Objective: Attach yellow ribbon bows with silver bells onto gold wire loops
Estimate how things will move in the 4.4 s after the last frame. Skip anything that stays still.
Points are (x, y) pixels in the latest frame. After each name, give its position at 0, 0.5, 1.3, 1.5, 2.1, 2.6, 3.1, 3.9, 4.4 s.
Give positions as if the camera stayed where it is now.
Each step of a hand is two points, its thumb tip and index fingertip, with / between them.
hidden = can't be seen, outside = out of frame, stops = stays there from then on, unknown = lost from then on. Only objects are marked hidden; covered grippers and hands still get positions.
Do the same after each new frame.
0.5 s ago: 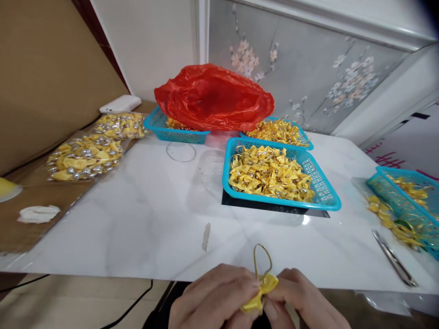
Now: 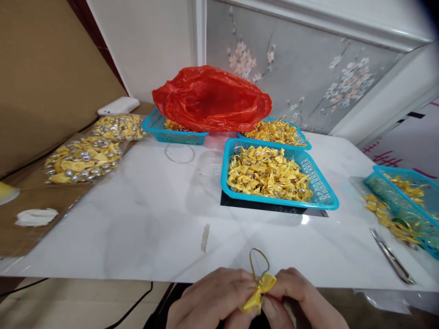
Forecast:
yellow ribbon bow with silver bell and gold loop: hidden (264, 286) (274, 325) outside outside outside outside (277, 317) (275, 323)
needle with yellow thread: hidden hidden (273, 247) (297, 251) (323, 258) (325, 264) (316, 268) (286, 282) (284, 287)

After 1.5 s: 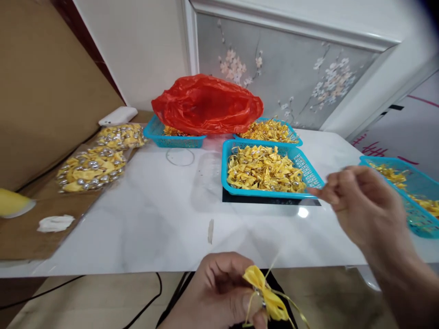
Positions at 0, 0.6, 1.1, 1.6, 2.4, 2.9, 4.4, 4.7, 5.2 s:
yellow ribbon bow with silver bell and gold loop: (265, 292) (266, 288) (265, 290) (273, 299) (274, 280) (273, 283) (260, 256) (261, 254) (250, 241)
needle with yellow thread: (292, 233) (317, 242) (321, 248) (311, 249) (281, 255) (279, 258) (266, 245) hidden hidden
left hand: (261, 304)/(261, 284) (263, 294)/(265, 281) (264, 296)/(264, 283) (272, 302)/(264, 289) (293, 305)/(276, 259) (282, 292)/(270, 275) (261, 258)/(258, 252) (251, 259)/(264, 267) (250, 248)/(262, 255)
right hand: (338, 170)/(341, 179) (379, 193)/(387, 190) (382, 205)/(389, 199) unknown

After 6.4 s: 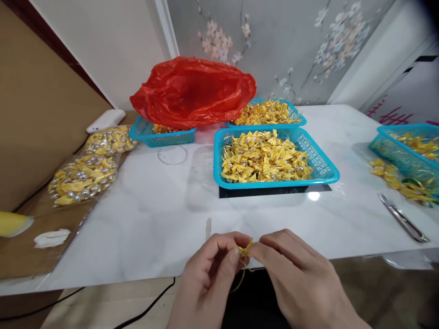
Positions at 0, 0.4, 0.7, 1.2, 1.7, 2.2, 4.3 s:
yellow ribbon bow with silver bell and gold loop: (244, 251) (247, 257) (245, 258) (247, 248) (247, 252) (244, 247) (258, 258)
needle with yellow thread: hidden hidden hidden (258, 252) hidden hidden (318, 254)
left hand: (240, 246)/(245, 258) (242, 254)/(252, 266) (241, 253)/(249, 266) (238, 250)/(245, 263) (238, 250)/(246, 263) (238, 248)/(243, 263) (238, 249)/(241, 263)
right hand: (266, 255)/(249, 259) (258, 253)/(241, 252) (255, 253)/(239, 252) (276, 264)/(256, 247) (267, 256)/(248, 255) (267, 251)/(248, 247) (382, 219)/(392, 218)

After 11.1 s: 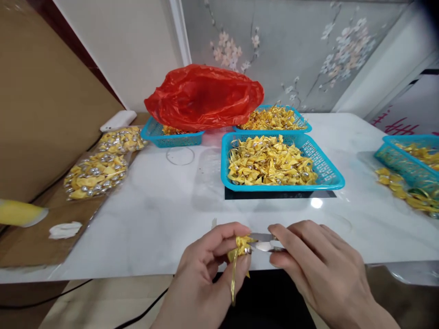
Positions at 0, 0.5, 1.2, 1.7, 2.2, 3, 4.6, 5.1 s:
yellow ribbon bow with silver bell and gold loop: (240, 248) (241, 242) (242, 243) (241, 237) (240, 237) (241, 237) (220, 213) (254, 224)
metal thread snips: (271, 243) (294, 252) (313, 232) (264, 251) (262, 248) (263, 247) (401, 205) (403, 221)
needle with yellow thread: (284, 238) (276, 244) (320, 228) stops
left hand: (254, 254)/(252, 236) (243, 251)/(248, 231) (239, 248)/(255, 239) (235, 246)/(246, 228) (233, 244)/(244, 227) (236, 246)/(247, 229) (227, 214)/(212, 202) (240, 232)/(255, 224)
right hand: (275, 250)/(271, 232) (259, 260)/(256, 242) (309, 243)/(299, 224) (268, 253)/(267, 274) (269, 253)/(261, 258) (268, 254)/(261, 253) (398, 207)/(387, 207) (348, 217)/(340, 208)

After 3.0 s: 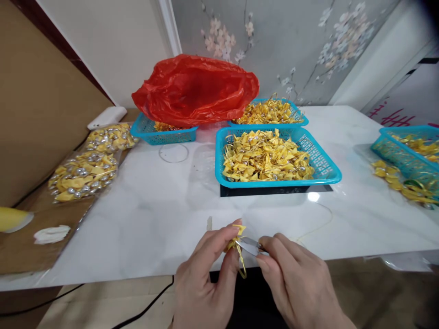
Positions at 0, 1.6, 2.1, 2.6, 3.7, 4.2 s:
yellow ribbon bow with silver bell and gold loop: (235, 238) (214, 212) (248, 224) (240, 235) (234, 252) (247, 252)
metal thread snips: (257, 248) (396, 198) (400, 217) stops
left hand: (231, 247)/(241, 229) (221, 214)/(205, 201) (233, 233)/(248, 225) (221, 272)/(242, 264) (220, 246)/(218, 242) (235, 245)/(230, 237)
right hand: (263, 254)/(256, 252) (393, 200)/(382, 200) (344, 213)/(336, 204) (244, 237)/(243, 263) (246, 243)/(242, 248) (248, 235)/(250, 245)

